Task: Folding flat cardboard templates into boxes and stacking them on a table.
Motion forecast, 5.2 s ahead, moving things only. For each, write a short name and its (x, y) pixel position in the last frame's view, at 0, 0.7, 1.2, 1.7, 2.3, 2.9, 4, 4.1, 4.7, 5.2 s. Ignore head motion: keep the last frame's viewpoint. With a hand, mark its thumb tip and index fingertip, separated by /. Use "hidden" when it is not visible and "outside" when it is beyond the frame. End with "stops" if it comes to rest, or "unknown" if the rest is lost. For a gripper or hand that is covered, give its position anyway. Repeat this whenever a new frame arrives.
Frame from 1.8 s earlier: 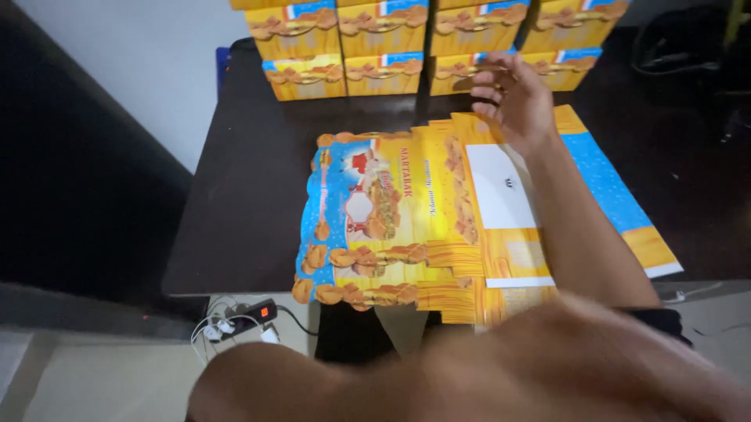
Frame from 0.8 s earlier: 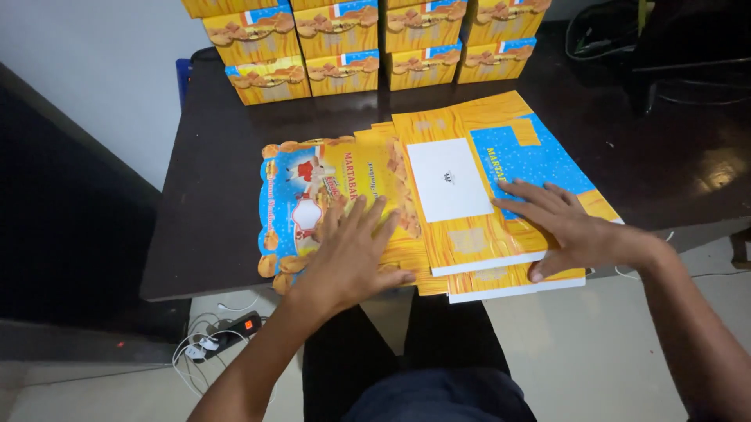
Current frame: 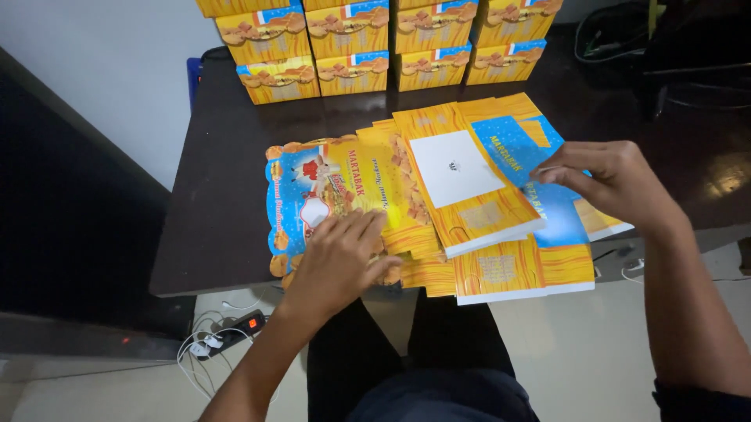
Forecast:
yellow and blue cardboard box template: (422, 182) (420, 181) (418, 179) (424, 128) (447, 96) (405, 94) (375, 159) (361, 166) (326, 177) (332, 172)
left hand: (402, 264)/(385, 220) (389, 227)/(371, 230) (386, 223)/(380, 225) (380, 117)/(378, 104) (403, 129)/(421, 109) (449, 286)/(455, 209) (428, 198)/(441, 185) (415, 190)/(423, 178) (411, 176)/(409, 160) (410, 172)/(412, 159)
right hand: (547, 181)/(541, 178) (506, 253)/(486, 208) (504, 248)/(485, 207) (568, 159)/(634, 94) (535, 92)/(534, 93) (542, 28)/(564, 13) (484, 134)/(473, 93) (486, 133)/(465, 100) (454, 170)/(447, 165) (464, 140)/(480, 154)

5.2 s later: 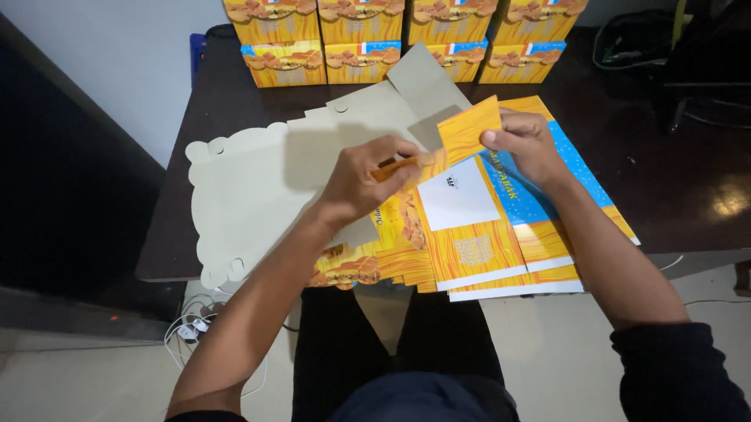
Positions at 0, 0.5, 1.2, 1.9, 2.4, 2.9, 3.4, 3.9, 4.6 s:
yellow and blue cardboard box template: (340, 164) (332, 167) (324, 168) (324, 164) (321, 165) (322, 165) (321, 162) (324, 165) (329, 166)
left hand: (422, 170)/(425, 157) (407, 150)/(428, 160) (419, 162)/(432, 146) (423, 168)/(435, 158) (425, 171)/(435, 161) (426, 177)/(437, 167) (434, 193)/(443, 169) (429, 190)/(441, 164) (426, 176)/(430, 177)
right hand: (478, 141)/(493, 157) (453, 167)/(462, 168) (434, 226)/(435, 204) (435, 202)/(434, 192) (436, 199)/(435, 193) (436, 197)/(437, 192) (443, 187)/(442, 181) (446, 176)/(452, 168) (442, 183)/(446, 172)

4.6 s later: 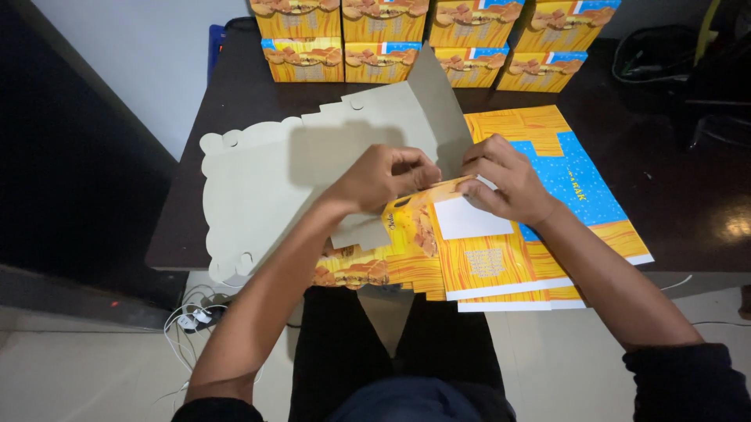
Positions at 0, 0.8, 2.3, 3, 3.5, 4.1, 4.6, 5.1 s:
yellow and blue cardboard box template: (343, 164) (366, 165) (423, 135) (439, 128) (466, 110) (457, 111) (441, 111) (432, 126)
left hand: (441, 181)/(444, 182) (381, 250)/(386, 205) (412, 166)/(427, 170) (425, 158)/(442, 160) (476, 154)/(468, 171) (457, 162)/(465, 168) (483, 173)/(489, 178) (504, 179)/(504, 172)
right hand: (455, 188)/(460, 178) (480, 164)/(488, 169) (481, 198)/(473, 189) (466, 192)/(463, 188) (467, 195)/(466, 191) (461, 192)/(459, 192) (464, 202)/(464, 196) (486, 181)/(495, 173)

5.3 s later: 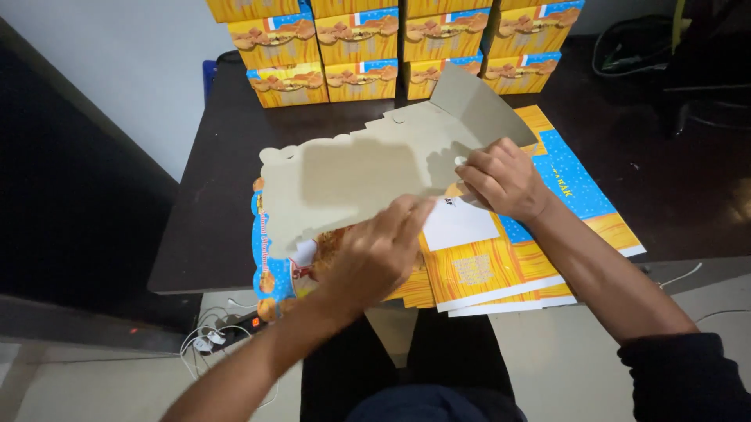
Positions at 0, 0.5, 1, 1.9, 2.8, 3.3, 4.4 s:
yellow and blue cardboard box template: (393, 158) (392, 146) (401, 134) (402, 112) (362, 148) (403, 147) (452, 120)
left hand: (422, 229)/(444, 206) (394, 219)/(371, 177) (407, 172)/(398, 173) (445, 177)/(453, 166) (412, 201)/(412, 192) (416, 186)/(416, 191) (494, 171)/(489, 179)
right hand: (461, 178)/(459, 168) (467, 169)/(466, 163) (462, 175)/(460, 167) (459, 180)/(460, 179) (435, 197)/(451, 186) (467, 198)/(473, 199) (457, 202)/(467, 203)

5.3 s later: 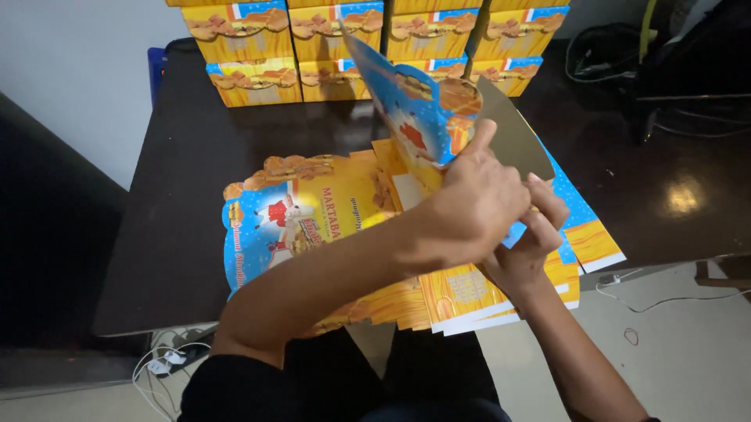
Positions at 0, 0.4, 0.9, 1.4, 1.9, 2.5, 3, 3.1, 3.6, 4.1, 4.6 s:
yellow and blue cardboard box template: (458, 141) (455, 131) (455, 138) (413, 114) (345, 130) (422, 112) (435, 113) (434, 112) (430, 100) (432, 104) (434, 104)
left hand: (489, 213)/(487, 223) (455, 159)/(452, 171) (457, 157)/(445, 182) (437, 204)/(454, 193) (443, 214)/(445, 214) (405, 206)/(406, 207) (416, 194)/(401, 181) (423, 192)/(410, 181) (434, 176)/(426, 176) (427, 163)/(421, 156) (422, 165)/(434, 152)
right hand: (472, 225)/(521, 218) (512, 186)/(519, 171) (510, 133)/(506, 97) (498, 155)/(501, 145) (517, 173)/(518, 143) (473, 158)/(466, 156) (479, 173)/(478, 166) (480, 167)/(482, 161) (456, 210)/(449, 179) (450, 191)/(446, 186) (436, 201)/(438, 196)

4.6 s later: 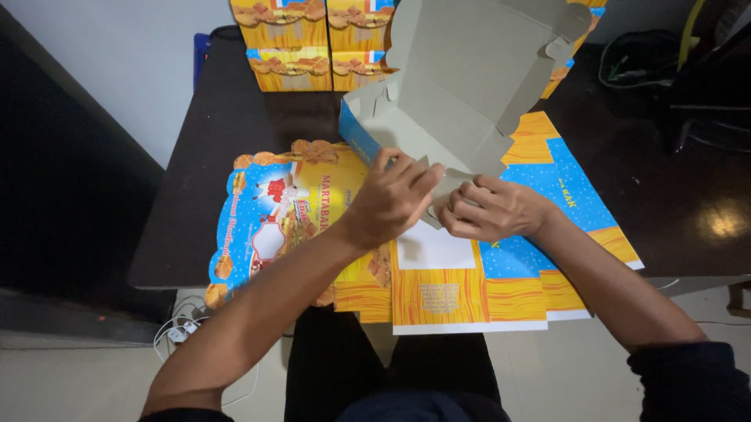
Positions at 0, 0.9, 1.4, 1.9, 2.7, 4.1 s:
yellow and blue cardboard box template: (448, 117) (449, 111) (442, 115) (440, 114) (432, 107) (419, 107)
left hand: (430, 180)/(443, 169) (420, 189)/(444, 162) (419, 192)/(444, 167) (416, 194)/(438, 167) (416, 188)/(432, 165) (411, 191)/(441, 158)
right hand: (443, 217)/(446, 211) (507, 139)/(522, 160) (465, 223)/(449, 181) (455, 228)/(463, 192) (436, 199)/(431, 200) (426, 191)/(432, 190)

